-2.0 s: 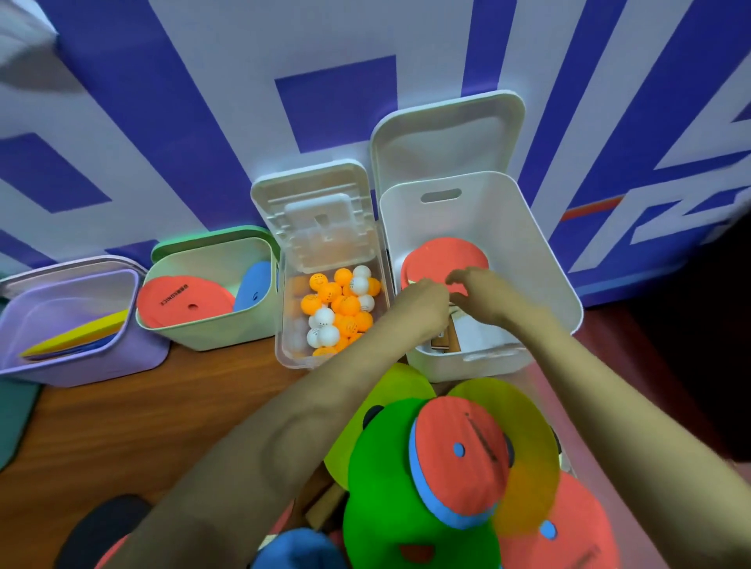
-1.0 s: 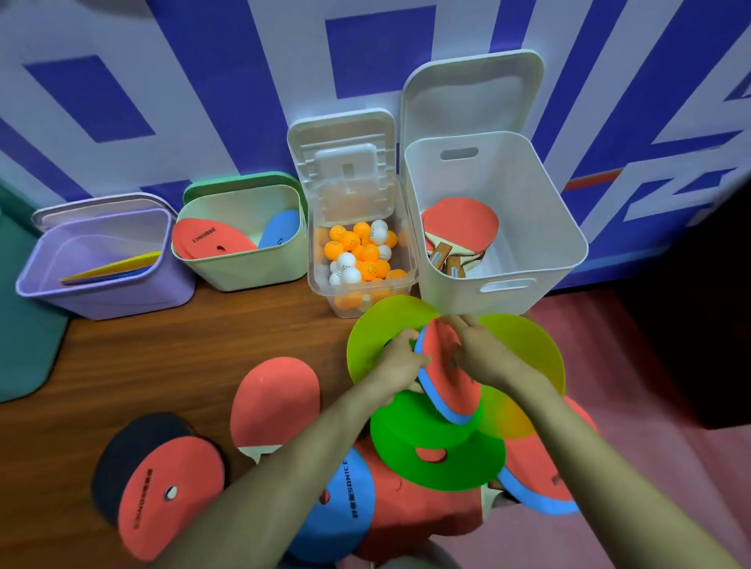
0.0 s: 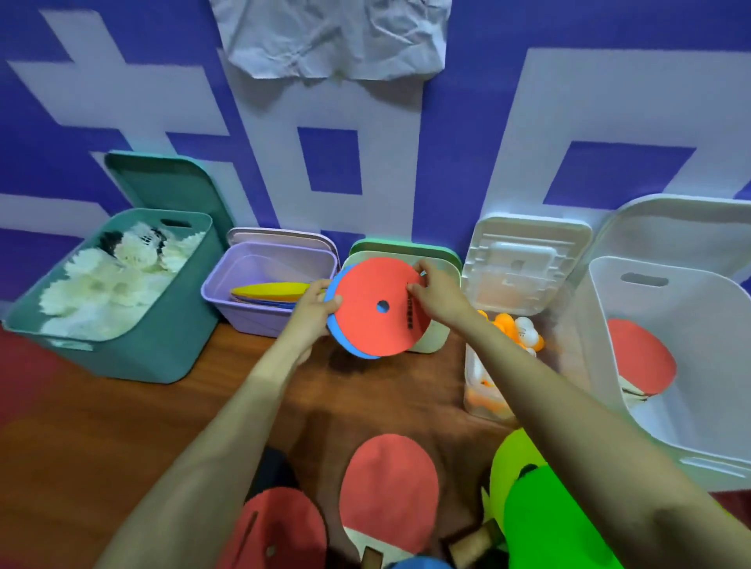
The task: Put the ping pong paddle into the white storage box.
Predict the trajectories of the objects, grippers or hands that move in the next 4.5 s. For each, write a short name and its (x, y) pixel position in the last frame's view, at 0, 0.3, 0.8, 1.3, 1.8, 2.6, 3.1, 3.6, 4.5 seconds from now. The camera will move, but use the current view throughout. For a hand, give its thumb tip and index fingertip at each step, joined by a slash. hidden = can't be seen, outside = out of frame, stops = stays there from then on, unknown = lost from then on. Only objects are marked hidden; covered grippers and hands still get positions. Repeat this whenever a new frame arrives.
red flat marker disc: (383, 306) (409, 272) (422, 260) (424, 249) (391, 266) (361, 289) stops
blue flat marker disc: (340, 326) (350, 271) (374, 273) (417, 272) (416, 306) stops
red flat marker disc: (276, 537) (276, 537) (276, 537) (276, 537) (276, 537) (276, 537) (280, 554) (278, 505) (332, 347)
blue flat marker disc: hidden hidden hidden hidden hidden hidden hidden (280, 568) (339, 398)
left hand: (341, 299)/(340, 288) (331, 261)/(338, 253) (358, 268)/(360, 252) (426, 288)/(421, 279) (361, 292)/(355, 277) (347, 372)/(350, 358) (288, 535)/(233, 500) (278, 475)/(259, 460) (313, 327)/(311, 313)
right hand: (411, 285)/(410, 279) (439, 254)/(434, 248) (438, 248)/(438, 236) (442, 251)/(436, 229) (409, 254)/(403, 241) (387, 362)/(384, 355) (378, 490)/(419, 439) (360, 435)/(390, 406) (355, 323)/(357, 306)

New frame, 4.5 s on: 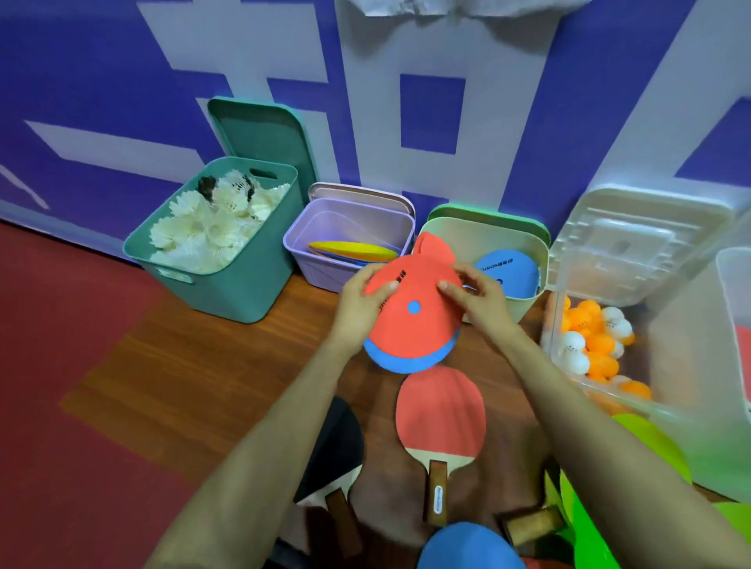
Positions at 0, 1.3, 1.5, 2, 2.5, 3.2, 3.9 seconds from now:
red flat marker disc: (413, 307) (447, 262) (438, 257) stops
blue flat marker disc: (411, 359) (498, 269) stops
black ping pong paddle: (333, 449) (333, 449) (333, 449) (316, 436) (317, 434) (440, 304) (713, 283)
red ping pong paddle: (440, 417) (440, 417) (440, 417) (440, 410) (440, 417) (559, 300) outside
left hand: (395, 285)/(395, 271) (434, 254)/(428, 228) (443, 266)/(438, 255) (356, 454)/(324, 424) (354, 498)/(324, 452) (437, 390)/(458, 346) (724, 340)/outside
right hand: (437, 287)/(440, 270) (502, 278)/(500, 271) (486, 276)/(481, 264) (420, 456)/(444, 422) (430, 472)/(439, 437) (543, 377)/(559, 334) outside

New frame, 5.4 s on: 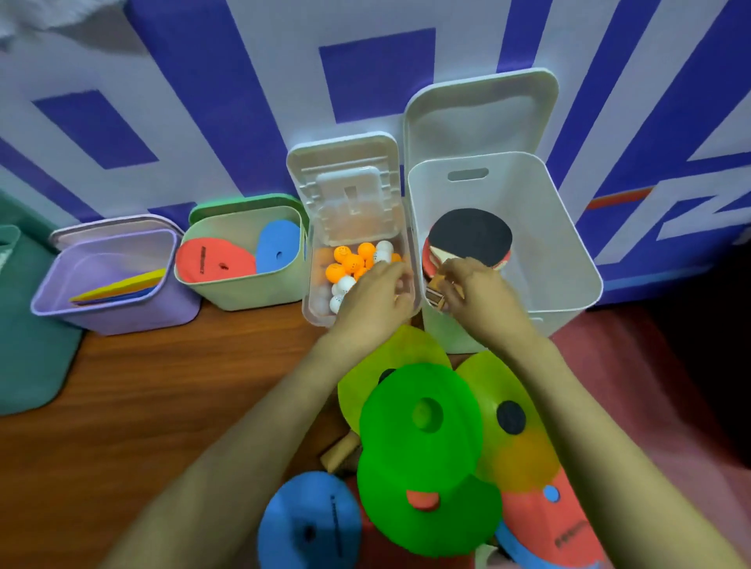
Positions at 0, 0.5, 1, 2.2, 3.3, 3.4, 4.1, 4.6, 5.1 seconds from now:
green saucer cone: (422, 425) (417, 427) (411, 425) (195, 324) (113, 281) (114, 285) hidden hidden hidden
green saucer cone: (426, 507) (426, 507) (410, 508) (164, 371) (44, 256) (92, 266) (119, 286) stops
yellow saucer cone: (387, 366) (387, 366) (387, 366) (387, 366) (387, 366) (387, 366) (387, 366) (332, 411) (317, 418)
left hand: (407, 290)/(414, 274) (372, 443)/(349, 417) (355, 463)/(358, 441) (92, 374)/(95, 353) outside (39, 278)/(40, 286) (228, 338)/(234, 327) (307, 444)/(288, 415) (298, 443)/(286, 429)
right hand: (444, 275)/(442, 267) (407, 422)/(406, 383) (396, 418)/(406, 386) (167, 323)/(175, 295) (129, 258)/(134, 265) (133, 260)/(136, 246) (239, 328)/(242, 321) (367, 392)/(365, 355) (361, 386)/(346, 355)

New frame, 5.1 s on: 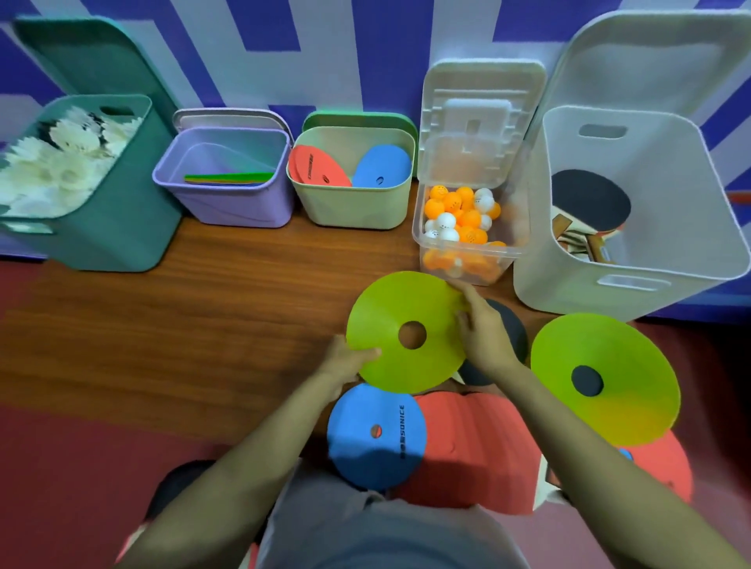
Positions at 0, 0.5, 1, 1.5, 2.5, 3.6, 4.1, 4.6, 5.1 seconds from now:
yellow saucer cone: (408, 332) (433, 328) (375, 285) (223, 181) (212, 166) hidden hidden hidden hidden
yellow saucer cone: (603, 378) (603, 374) (446, 288) (225, 142) (227, 175) stops
red flat marker disc: (651, 467) (651, 467) (651, 467) (651, 467) (651, 467) (651, 467) (651, 467) (649, 471) (529, 354)
blue flat marker disc: hidden hidden (579, 486) (579, 486) (579, 486) (579, 486) (579, 486) (586, 493) (478, 318)
left hand: (381, 352)/(366, 340) (400, 333)/(408, 318) (337, 284)/(340, 273) (185, 191)/(187, 175) (226, 192)/(220, 175) (427, 365)/(416, 349) (439, 369)/(449, 347) (447, 396)/(458, 376) (480, 329)/(481, 332)
right hand: (458, 312)/(449, 280) (526, 367)/(542, 327) (471, 253)/(439, 234) (275, 145)/(248, 125) (268, 184)/(261, 174) (491, 363)/(487, 335) (554, 407)/(549, 389) (578, 426)/(566, 405) (503, 321)/(505, 313)

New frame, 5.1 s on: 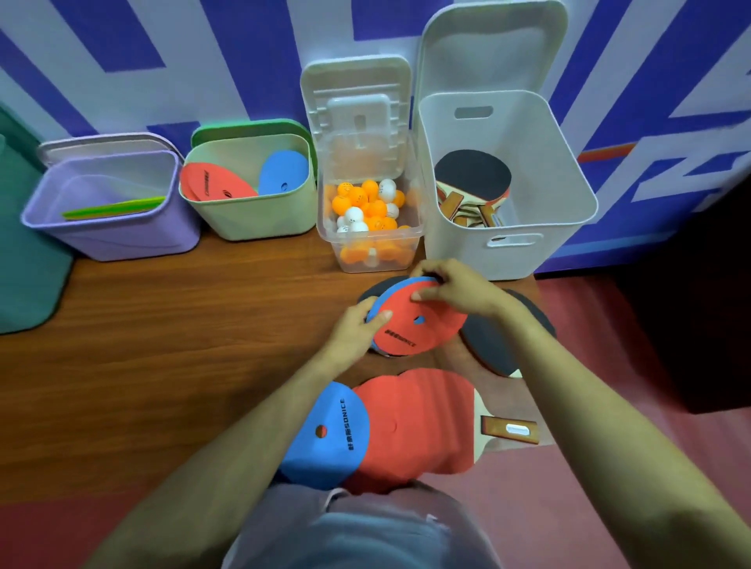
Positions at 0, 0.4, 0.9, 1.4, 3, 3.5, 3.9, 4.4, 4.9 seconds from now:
red flat marker disc: (419, 318) (308, 266) (234, 203) (217, 157) (215, 182) stops
blue flat marker disc: (385, 298) (260, 241) (163, 166) (143, 174) (283, 174) stops
blue flat marker disc: (323, 432) (323, 432) (323, 432) (323, 432) (323, 432) (323, 432) (324, 430) (306, 390) (263, 331)
red flat marker disc: (392, 427) (392, 427) (392, 427) (392, 427) (392, 427) (392, 427) (387, 399) (380, 362) (316, 275)
left hand: (393, 308)/(396, 311) (269, 269)/(272, 260) (157, 188)/(168, 183) (105, 171)/(113, 171) (241, 202)/(238, 194) (312, 393)/(298, 365) (307, 411)/(300, 380) (279, 364)/(290, 352) (223, 316)/(224, 313)
right hand: (412, 297)/(411, 288) (335, 257)/(332, 206) (264, 181)/(263, 166) (222, 148)/(215, 136) (280, 178)/(280, 163) (345, 355)/(342, 341) unknown

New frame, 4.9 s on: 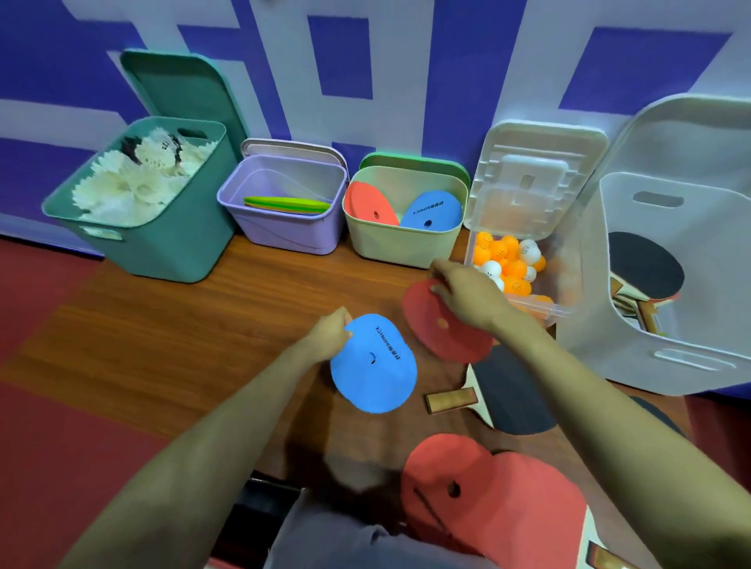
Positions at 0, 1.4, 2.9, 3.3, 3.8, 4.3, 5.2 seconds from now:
blue flat marker disc: (375, 355) (352, 225) (426, 212) (434, 212) stops
blue flat marker disc: (370, 389) (375, 364) (375, 364) (375, 364) (374, 379) (372, 352) (340, 208)
red flat marker disc: (446, 321) (376, 203) stops
red flat marker disc: (453, 488) (453, 488) (453, 488) (453, 488) (444, 447) (435, 408) (403, 203)
left hand: (348, 330)/(350, 328) (321, 184)/(329, 181) (388, 222)/(391, 225) (375, 374)/(352, 333) (360, 397)/(330, 367) (341, 352)/(348, 333) (316, 191)/(319, 181)
right hand: (435, 284)/(433, 278) (373, 173)/(374, 190) (436, 219)/(433, 212) (424, 356)/(417, 350) unknown

